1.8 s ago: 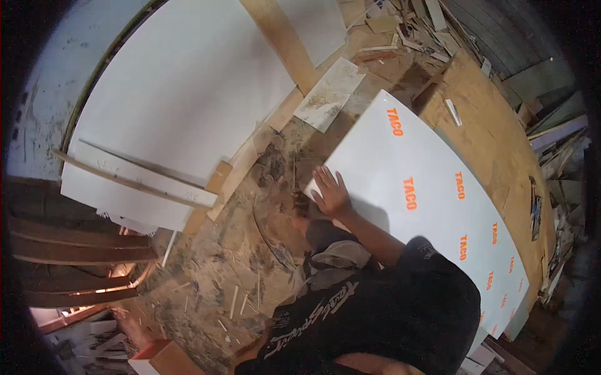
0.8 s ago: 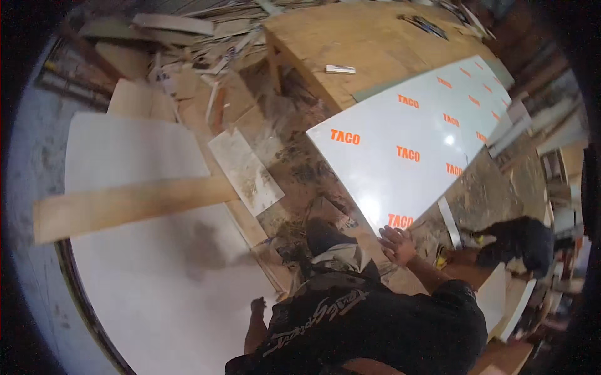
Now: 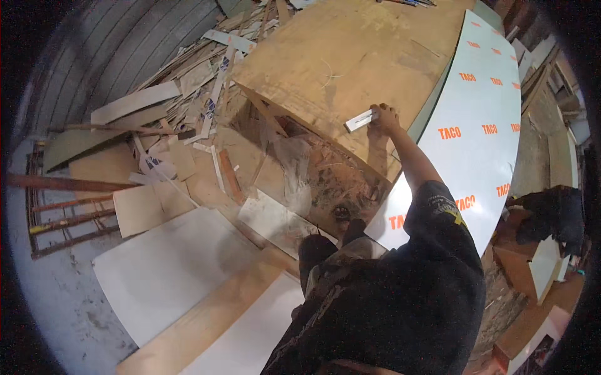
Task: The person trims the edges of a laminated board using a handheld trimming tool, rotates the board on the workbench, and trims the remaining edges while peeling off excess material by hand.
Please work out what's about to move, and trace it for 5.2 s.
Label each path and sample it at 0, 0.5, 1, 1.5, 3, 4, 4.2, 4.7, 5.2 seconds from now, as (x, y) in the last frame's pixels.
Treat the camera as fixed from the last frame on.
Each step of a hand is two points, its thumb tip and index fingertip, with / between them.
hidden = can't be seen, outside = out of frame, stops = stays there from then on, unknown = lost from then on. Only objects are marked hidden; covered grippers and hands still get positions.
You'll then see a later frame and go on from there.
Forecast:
wooden block trimming tool with blade: (361, 120) (400, 196) (419, 302) (422, 296) (429, 293) (430, 299) (434, 301) (445, 307) (453, 308)
white laminated board with orange TACO logos: (471, 127) (471, 127) (471, 127) (471, 127) (447, 161) (441, 162) stops
left hand: (305, 296)/(306, 295) (260, 214)/(261, 213) (375, 211)/(384, 205) (373, 260)/(397, 259) (469, 289)/(464, 277) stops
right hand: (374, 120)/(374, 102) (412, 205)/(417, 205) (412, 298)/(413, 311) (412, 286)/(413, 297) (437, 300)/(431, 288) (440, 303)/(434, 295) (443, 307)/(437, 296) (451, 312)/(444, 302) (458, 314)/(453, 302)

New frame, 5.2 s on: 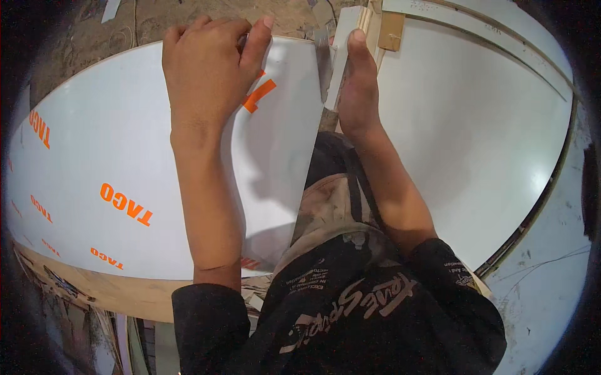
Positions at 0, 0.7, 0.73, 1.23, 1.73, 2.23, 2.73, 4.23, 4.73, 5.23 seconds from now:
wooden block trimming tool with blade: (344, 52) (327, 153) (327, 152) (336, 121) (342, 114) (344, 103) (360, 83) outside (157, 31) (177, 30)
white laminated board with orange TACO logos: (117, 169) (120, 169) (120, 168) (121, 171) (128, 166) (139, 161) (137, 163) (165, 177) (190, 140) (215, 109)
left hand: (270, 19)/(241, 46) (278, 24)/(244, 45) (277, 23)/(244, 43) (276, 23)/(249, 32) (311, 98)/(324, 34) (310, 93)/(319, 33) (317, 65)/(310, 33) (73, 88)/(53, 121) unknown
right hand: (364, 30)/(322, 33) (334, 140)/(314, 138) (336, 136)/(316, 135) (347, 100)/(320, 112) (355, 91)/(320, 102) (358, 81)/(323, 90) (383, 59)/(342, 66) outside (110, 34)/(121, 40) (158, 20)/(159, 36)

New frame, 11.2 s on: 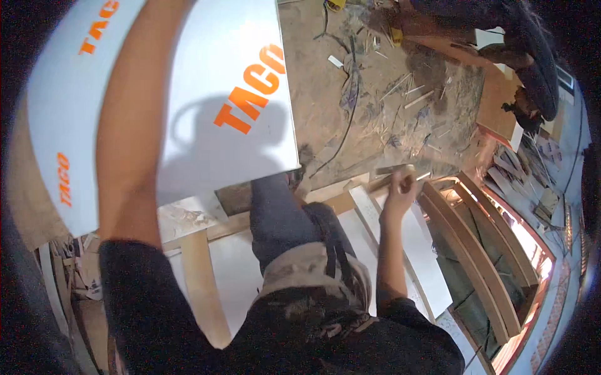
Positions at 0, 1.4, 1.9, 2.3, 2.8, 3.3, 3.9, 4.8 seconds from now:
wooden block trimming tool with blade: (394, 172) (359, 260) (273, 204) (240, 197) (252, 182) (285, 174) (297, 170) (319, 211)
white laminated board with orange TACO logos: hidden hidden hidden (168, 3) (172, 3) (174, 2) outside outside
right hand: (396, 170)/(404, 169) (333, 270)/(385, 264) (254, 221)/(291, 213) (205, 216)/(237, 214) (256, 193)/(264, 174) (297, 190)/(298, 160) (306, 176)/(315, 157) (336, 210)/(325, 196)

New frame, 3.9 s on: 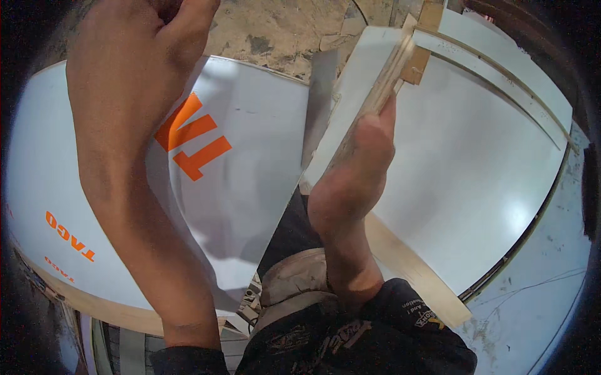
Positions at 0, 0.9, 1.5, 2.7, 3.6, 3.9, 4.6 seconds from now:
wooden block trimming tool with blade: (355, 101) (410, 94) outside outside outside outside hidden
white laminated board with orange TACO logos: (61, 183) (71, 159) stops
left hand: outside/(167, 10) (259, 56)/(207, 26) (325, 124)/(287, 79) unknown
right hand: (374, 107)/(359, 62) (425, 80)/(402, 73) outside outside unknown

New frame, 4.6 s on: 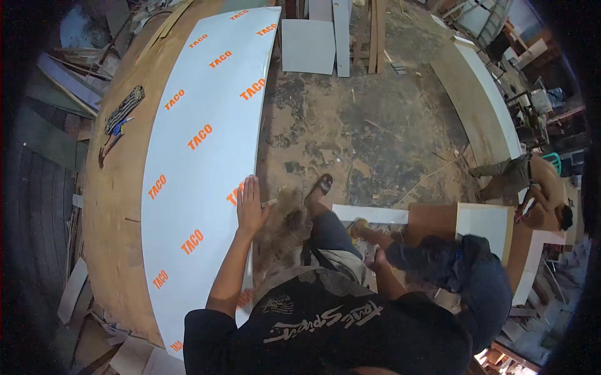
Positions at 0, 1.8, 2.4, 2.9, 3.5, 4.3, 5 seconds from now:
wooden block trimming tool with blade: (372, 254) (294, 14) (284, 5) (283, 5) (295, 10) (287, 6) (285, 11)
white laminated board with orange TACO logos: (202, 155) (202, 155) (251, 12) (255, 8) stops
left hand: (267, 201)/(252, 177) (273, 14)/(271, 12) (277, 12)/(275, 11) (276, 13)/(274, 11) (280, 13)/(279, 9) (277, 15)/(278, 9) (274, 8)/(275, 13)
right hand: (375, 241)/(366, 242) (299, 3)/(296, 5) outside/(284, 3) outside/(285, 0) (296, 8)/(300, 4) outside/(290, 3) (286, 7)/(288, 9)

